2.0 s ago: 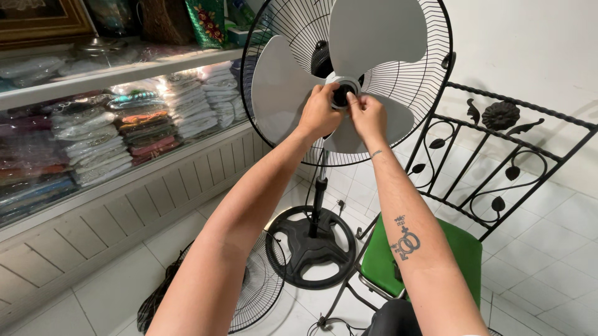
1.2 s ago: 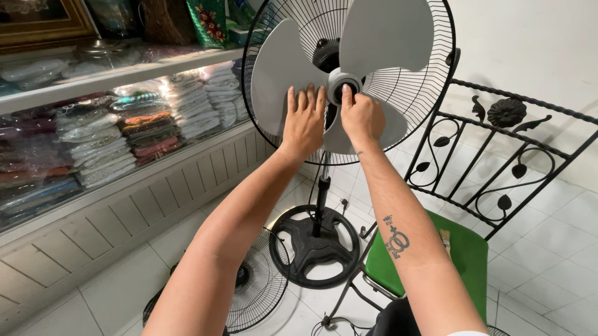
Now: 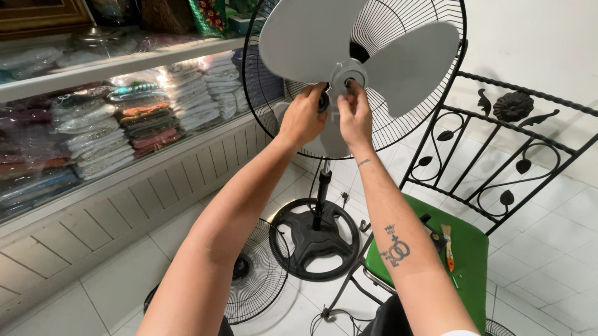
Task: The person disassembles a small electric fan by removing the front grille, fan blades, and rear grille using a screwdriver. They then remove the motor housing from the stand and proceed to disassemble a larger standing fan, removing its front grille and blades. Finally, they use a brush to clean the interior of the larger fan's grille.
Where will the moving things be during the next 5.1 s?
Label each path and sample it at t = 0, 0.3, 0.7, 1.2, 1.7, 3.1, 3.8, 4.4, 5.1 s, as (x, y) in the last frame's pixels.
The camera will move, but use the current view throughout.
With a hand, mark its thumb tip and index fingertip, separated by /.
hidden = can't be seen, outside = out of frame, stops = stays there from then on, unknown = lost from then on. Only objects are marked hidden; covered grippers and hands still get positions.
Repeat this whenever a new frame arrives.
gray three-blade fan propeller: (349, 77) (349, 73) (351, 76) (352, 77) (351, 79) (352, 82) (343, 118) (289, 174) (245, 209)
black blade retaining cap: (322, 101) (319, 103) (325, 111) (329, 112) (328, 109) (302, 62) hidden hidden (168, 242)
left hand: (326, 116)/(324, 84) (322, 117)/(319, 86) (329, 125)/(327, 97) (332, 127)/(331, 98) (332, 123)/(332, 94) (310, 74)/(302, 45) (276, 18)/(257, 19) (209, 162)/(195, 186) (174, 225)/(178, 227)
right hand: (341, 97)/(349, 83) (344, 94)/(350, 79) (352, 82)/(352, 92) (352, 85)/(353, 104) (355, 79)/(348, 89) (352, 88)/(356, 88) (343, 121)/(351, 119) (290, 180)/(297, 164) (275, 225)/(271, 218)

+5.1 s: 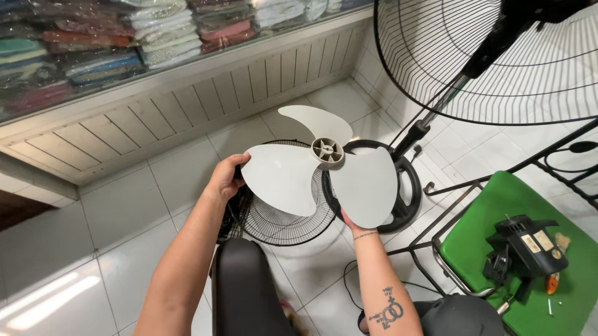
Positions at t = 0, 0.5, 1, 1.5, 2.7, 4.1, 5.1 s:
gray three-blade fan propeller: (327, 152) (300, 174) (290, 185) stops
black blade retaining cap: (238, 172) hidden hidden hidden (285, 179) hidden hidden
paintbrush with orange-tipped handle: (557, 261) hidden hidden hidden hidden (557, 253) (502, 63)
left hand: (246, 154)/(249, 156) (243, 185)/(242, 186) (243, 198)/(237, 194) (256, 191)/(253, 190) (288, 190)/(282, 169) (463, 220)/(464, 207) (402, 114)/(378, 79)
right hand: (363, 182)/(355, 169) (339, 198)/(340, 197) (325, 206)/(332, 207) (318, 207)/(330, 199) (314, 203)/(317, 197) (536, 271)/(546, 260) (489, 91)/(499, 77)

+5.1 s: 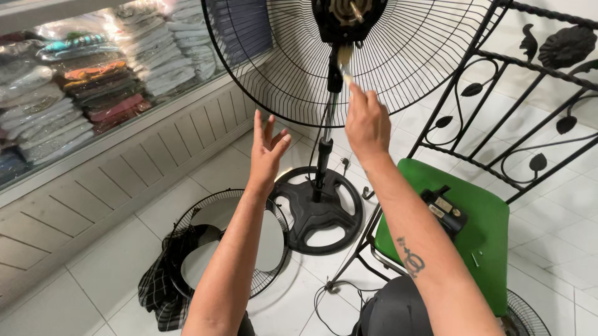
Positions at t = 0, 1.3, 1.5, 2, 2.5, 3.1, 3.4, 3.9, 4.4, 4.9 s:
paintbrush with orange-tipped handle: (347, 73) (298, 72) outside (278, 13) (281, 5) (298, 18) outside (278, 51) outside outside
left hand: (287, 137)/(257, 112) (287, 130)/(265, 101) (269, 107)/(238, 75) (211, 1)/outside (215, 8)/outside (211, 11)/outside (210, 20)/outside (214, 28)/outside (222, 50)/(219, 14) (239, 76)/(221, 32)
right hand: (350, 98)/(354, 84) (307, 92)/(306, 74) (340, 19)/outside (294, 23)/(282, 11) (304, 31)/(293, 12) (312, 35)/(310, 15) outside (294, 67)/(285, 50) outside outside

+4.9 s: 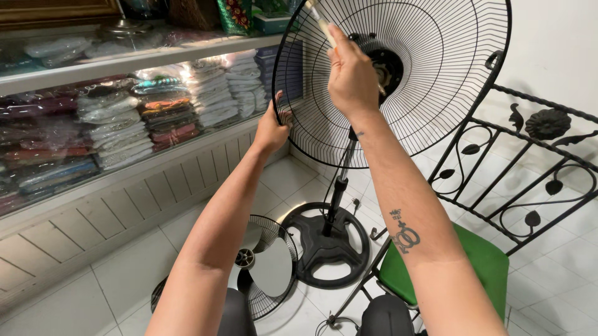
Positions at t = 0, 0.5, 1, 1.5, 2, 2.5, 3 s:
paintbrush with orange-tipped handle: (323, 26) (323, 49) (319, 65) (307, 120) (385, 168) (479, 205) (505, 279)
left hand: (286, 125)/(278, 91) (292, 149)/(286, 116) (279, 116)/(272, 100) (277, 116)/(275, 99) (292, 144)/(288, 132) (337, 198)/(336, 193) (423, 248)/(422, 237)
right hand: (330, 55)/(329, 32) (330, 78)/(327, 57) (327, 79)/(322, 70) (318, 125)/(311, 121) (393, 173)/(392, 172) (479, 221)/(484, 213) (507, 294)/(512, 285)

